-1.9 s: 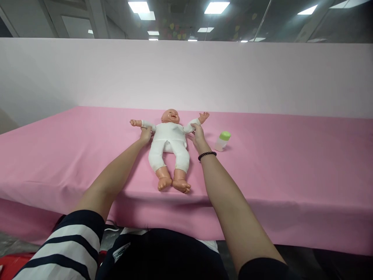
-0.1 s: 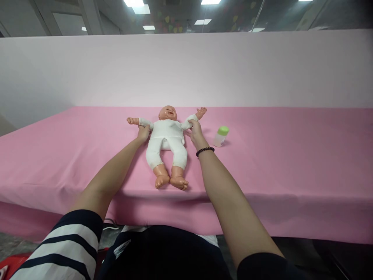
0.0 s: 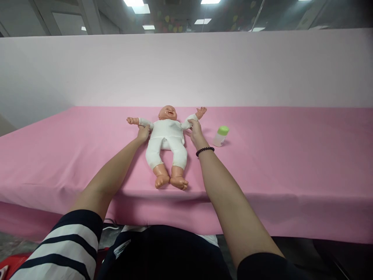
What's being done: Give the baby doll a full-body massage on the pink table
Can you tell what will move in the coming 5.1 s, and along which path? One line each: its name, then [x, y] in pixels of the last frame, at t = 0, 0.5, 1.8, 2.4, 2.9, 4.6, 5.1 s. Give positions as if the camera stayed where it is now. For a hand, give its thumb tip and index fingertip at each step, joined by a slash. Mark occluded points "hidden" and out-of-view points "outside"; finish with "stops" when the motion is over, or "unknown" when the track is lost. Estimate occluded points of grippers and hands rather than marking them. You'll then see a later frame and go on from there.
left hand: [150, 124]/[144, 122] [150, 125]/[143, 122] [150, 124]/[143, 122] [149, 124]/[143, 122] [155, 125]/[150, 120] [159, 129]/[158, 122] [143, 122]/[136, 118]
right hand: [188, 121]/[190, 120] [188, 121]/[190, 119] [188, 120]/[191, 119] [188, 120]/[191, 119] [185, 120]/[188, 118] [176, 127]/[174, 123] [190, 121]/[195, 118]

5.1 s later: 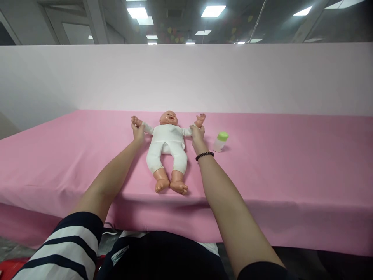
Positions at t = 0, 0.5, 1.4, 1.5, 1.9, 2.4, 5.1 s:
left hand: [144, 126]/[138, 123] [132, 126]/[129, 127] [133, 123]/[132, 127] [134, 123]/[133, 127] [134, 125]/[133, 127] [135, 125]/[133, 127] [138, 126]/[133, 127]
right hand: [191, 127]/[195, 124] [209, 122]/[207, 118] [206, 124]/[204, 123] [206, 124]/[204, 123] [205, 124]/[203, 123] [206, 124]/[203, 122] [198, 124]/[197, 125]

